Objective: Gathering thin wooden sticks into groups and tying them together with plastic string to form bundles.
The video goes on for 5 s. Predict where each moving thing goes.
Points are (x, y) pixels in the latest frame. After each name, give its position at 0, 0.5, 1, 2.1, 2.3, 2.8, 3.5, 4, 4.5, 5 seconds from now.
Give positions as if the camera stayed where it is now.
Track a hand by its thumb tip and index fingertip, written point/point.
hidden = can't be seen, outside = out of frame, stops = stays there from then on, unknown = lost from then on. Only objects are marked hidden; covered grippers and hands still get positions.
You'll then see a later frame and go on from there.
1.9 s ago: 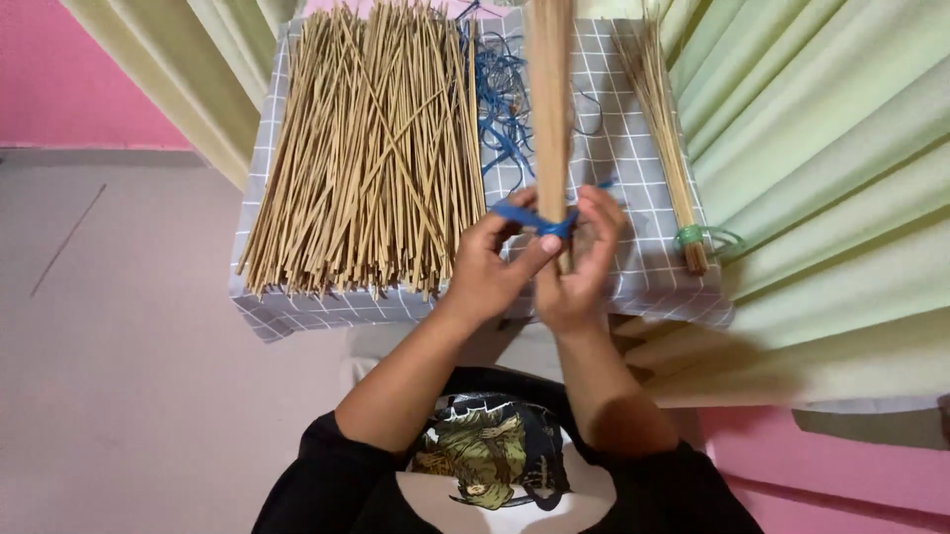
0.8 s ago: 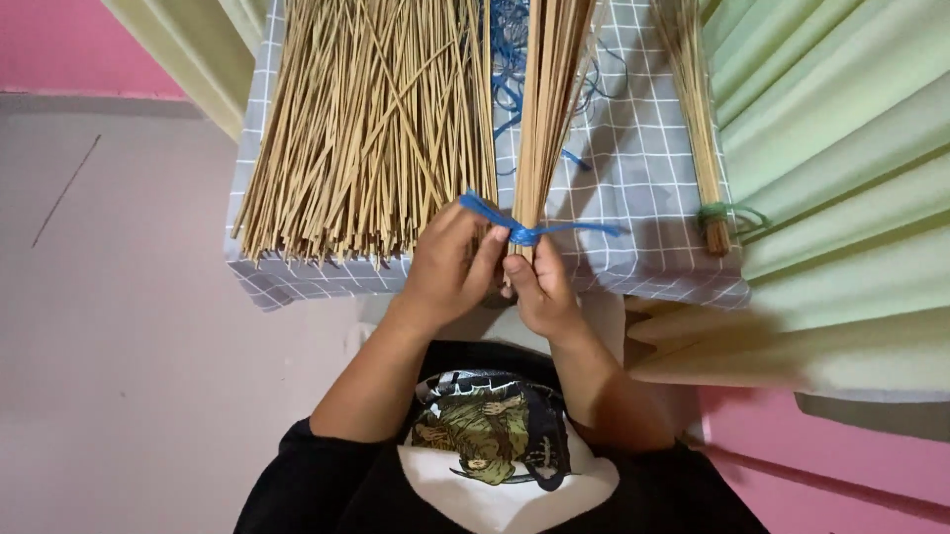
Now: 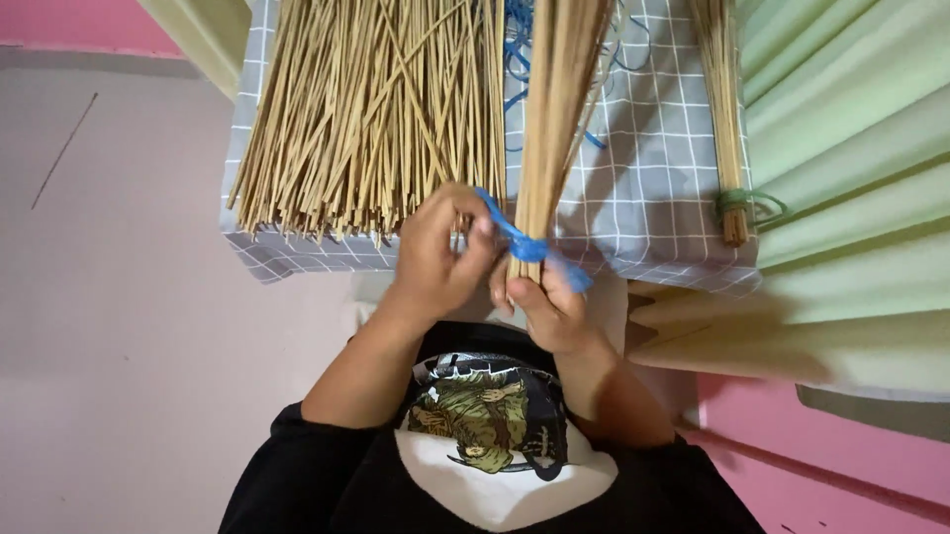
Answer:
bundle of thin wooden sticks: (555, 119) (591, 119) (210, 216) (175, 165) (207, 122) (548, 113) (641, 99) (610, 100) (574, 117) (616, 104)
blue plastic string: (527, 248) (500, 243) (497, 301) hidden hidden hidden hidden hidden hidden hidden
small handful of wooden sticks: hidden hidden hidden hidden hidden hidden (453, 64) (382, 52) hidden hidden
small handful of wooden sticks: hidden hidden hidden hidden hidden hidden hidden hidden (521, 109) (424, 70)
left hand: (492, 224)/(496, 221) (367, 181)/(368, 168) (399, 263)/(430, 293) (325, 196)/(346, 239) (372, 195)/(388, 237) (542, 221)/(545, 198) (449, 163)/(462, 166) (371, 138)/(363, 130) (527, 223)/(530, 213) (425, 153)/(443, 143)
right hand: (513, 281)/(502, 248) (548, 285)/(520, 234) (546, 289)/(509, 291) (610, 42)/(622, 8) (572, 121)/(569, 107) (512, 251)/(509, 225) (550, 219)/(548, 222) (543, 222)/(545, 221) (518, 248)/(514, 236) (543, 223)/(542, 219)

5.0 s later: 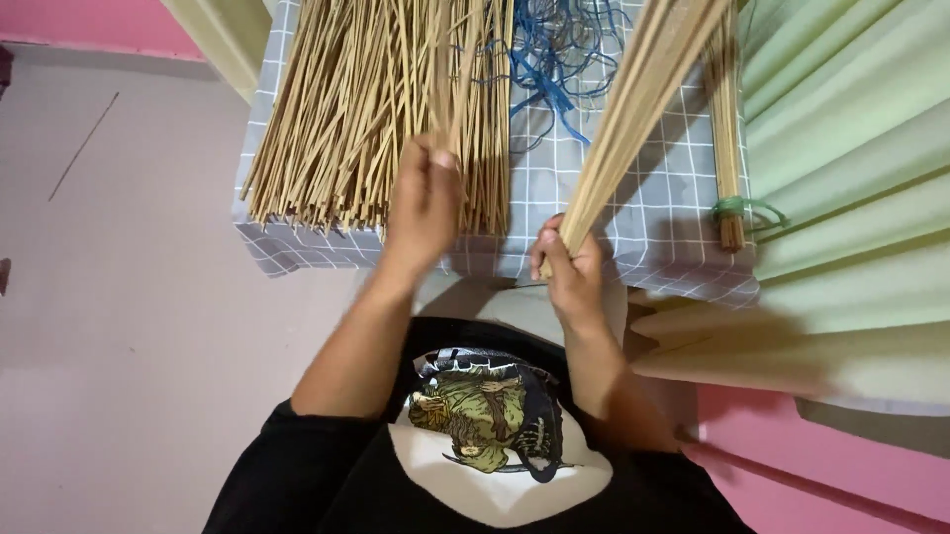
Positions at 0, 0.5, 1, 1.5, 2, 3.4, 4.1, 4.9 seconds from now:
bundle of thin wooden sticks: (626, 116) (628, 115) (609, 125) (599, 125) (645, 131) (657, 118) (588, 133) (658, 110)
small handful of wooden sticks: (442, 74) (401, 51) hidden hidden hidden hidden hidden hidden
small handful of wooden sticks: hidden hidden (562, 114) (527, 107) (414, 54) hidden hidden hidden
left hand: (440, 154)/(457, 146) (398, 139)/(385, 120) (553, 226)/(560, 208) (520, 210)/(533, 207) (419, 94)/(417, 88) (398, 133)/(385, 102) (548, 229)/(558, 222) (440, 155)/(448, 149)
right hand: (550, 229)/(549, 224) (554, 230)/(552, 223) (558, 233)/(552, 212) (536, 234)/(536, 223) (565, 229)/(566, 219) (572, 223)/(569, 218) (553, 238)/(534, 249) (575, 232)/(562, 234)

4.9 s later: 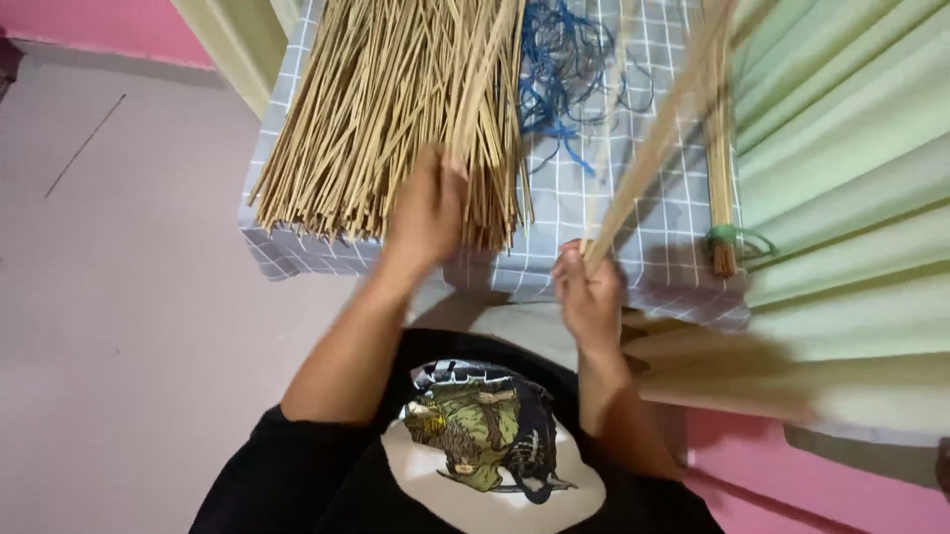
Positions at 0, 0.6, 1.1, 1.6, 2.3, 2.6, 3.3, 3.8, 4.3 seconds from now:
bundle of thin wooden sticks: (661, 131) (647, 118) (642, 125) (568, 126) (538, 138) (579, 69) (501, 72) (482, 77) hidden
small handful of wooden sticks: (479, 82) (444, 59) hidden hidden hidden hidden hidden hidden hidden
small handful of wooden sticks: hidden hidden hidden (498, 124) (457, 126) (348, 104) (309, 103) (299, 91) (278, 59)
left hand: (445, 163)/(453, 157) (418, 152)/(407, 132) (452, 136)/(436, 128) (527, 263)/(537, 254) (475, 232)/(477, 231) (389, 217)/(411, 211) (361, 214)/(381, 216) (352, 215)/(371, 212) (288, 142)/(293, 132)
right hand: (574, 245)/(561, 246) (575, 255)/(563, 257) (568, 257)/(554, 258) (532, 269)/(516, 282) (516, 265)/(514, 289) (540, 169)/(523, 178) (511, 164)/(521, 152) (503, 185)/(511, 169) (503, 187)/(519, 154)

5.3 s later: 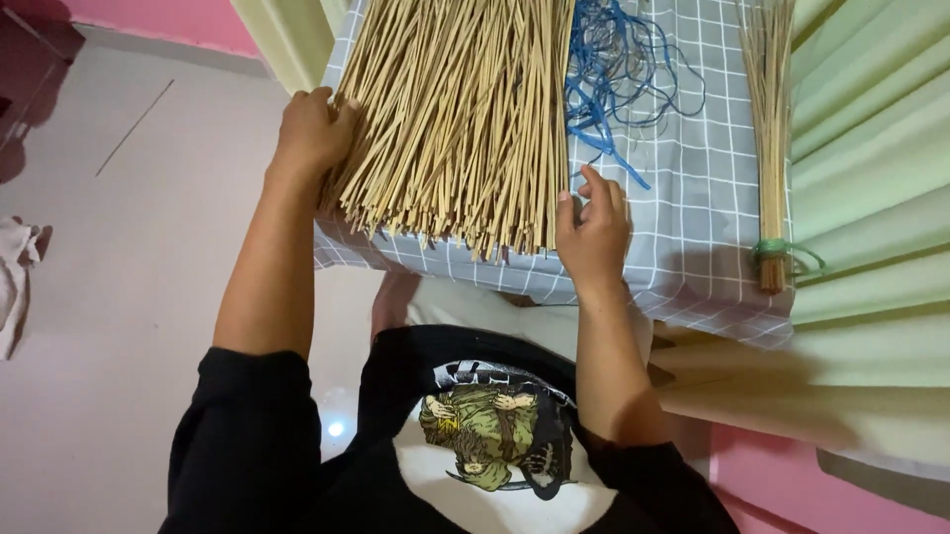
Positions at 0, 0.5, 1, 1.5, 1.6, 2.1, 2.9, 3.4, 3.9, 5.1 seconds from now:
bundle of thin wooden sticks: (770, 148) (770, 148) (770, 148) (771, 130) (771, 128) (748, 133) (635, 38) (635, 115) (607, 108) (591, 165)
green plastic string: (775, 248) (775, 248) (775, 248) (763, 232) (769, 239) (703, 245) (583, 247) (587, 265) (580, 269) (579, 279)
left hand: (350, 103)/(332, 105) (369, 84)/(358, 103) (348, 77)/(332, 83) (375, 244)/(374, 217) (387, 246)/(383, 218) (566, 272)/(575, 247) (570, 247)/(562, 232) (579, 272)/(578, 259) (570, 271)/(562, 274) (565, 285)/(563, 277)
right hand: (568, 196)/(584, 168) (568, 198)/(583, 170) (577, 198)/(586, 172) (740, 237)/(772, 229) (745, 239)/(773, 227) (732, 249)/(731, 215) (571, 269)/(597, 208) (562, 291)/(583, 223) (556, 303)/(567, 231) (542, 283)/(557, 243)

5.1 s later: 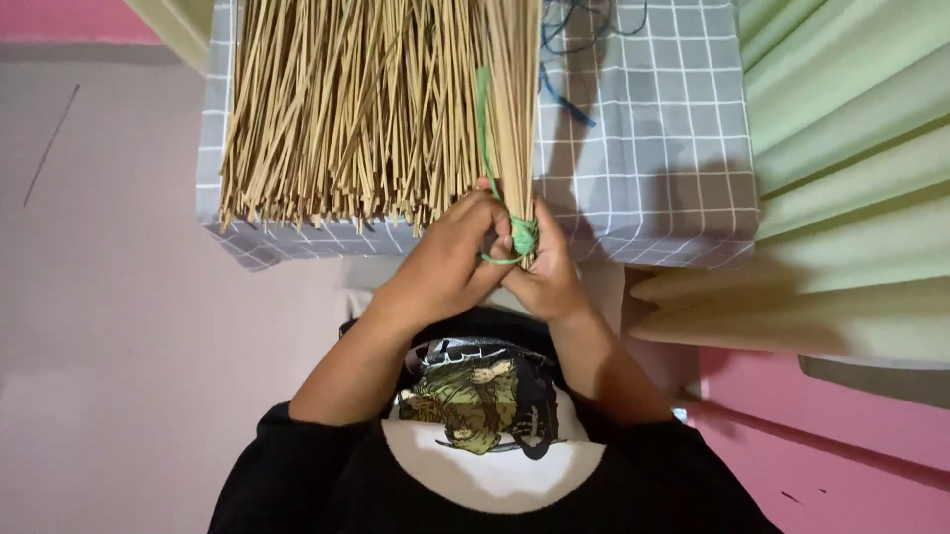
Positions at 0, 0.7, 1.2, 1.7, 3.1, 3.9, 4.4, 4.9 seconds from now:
bundle of thin wooden sticks: (514, 111) (538, 100) (562, 45) (460, 62) (605, 77) (199, 255) (202, 224) (177, 258)
green plastic string: (521, 234) (522, 240) (528, 251) (516, 256) (587, 199) (461, 205) (375, 206) (400, 178)
left hand: (509, 243)/(506, 235) (503, 228)/(493, 189) (513, 244)/(495, 227) (482, 213)/(486, 196) (462, 408)/(475, 412) (268, 196)/(311, 224) (163, 191)/(192, 219) (183, 207)/(216, 215)
right hand: (485, 245)/(492, 201) (498, 263)/(507, 188) (498, 276)/(513, 187) (494, 281)/(507, 198) (560, 209)/(602, 145) (534, 232)/(528, 231) (765, 199)/(763, 188) outside

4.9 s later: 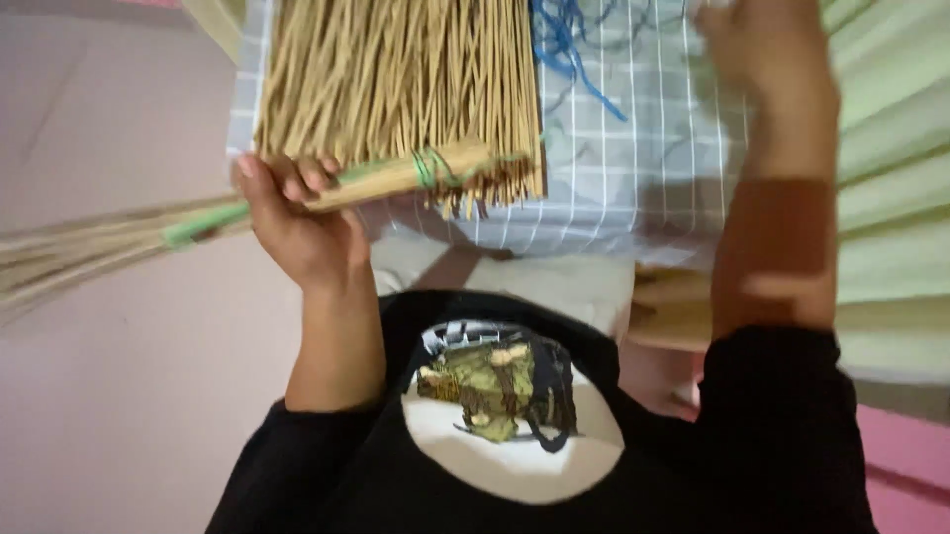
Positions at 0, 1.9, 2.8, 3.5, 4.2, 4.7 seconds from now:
bundle of thin wooden sticks: (230, 218) (209, 173) (476, 77) (485, 79) (584, 92) (628, 94)
green plastic string: (433, 168) (671, 103) stops
left hand: (242, 168)/(271, 180) (308, 187)/(322, 223) (556, 120)/(547, 155) (556, 168)/(542, 197) (544, 215)/(549, 234) (537, 197)/(538, 220)
right hand: (733, 10)/(745, 16) (706, 31)/outside (562, 214)/(525, 214) (552, 240)/(518, 268) (536, 236)/(525, 243) (546, 216)/(534, 245)

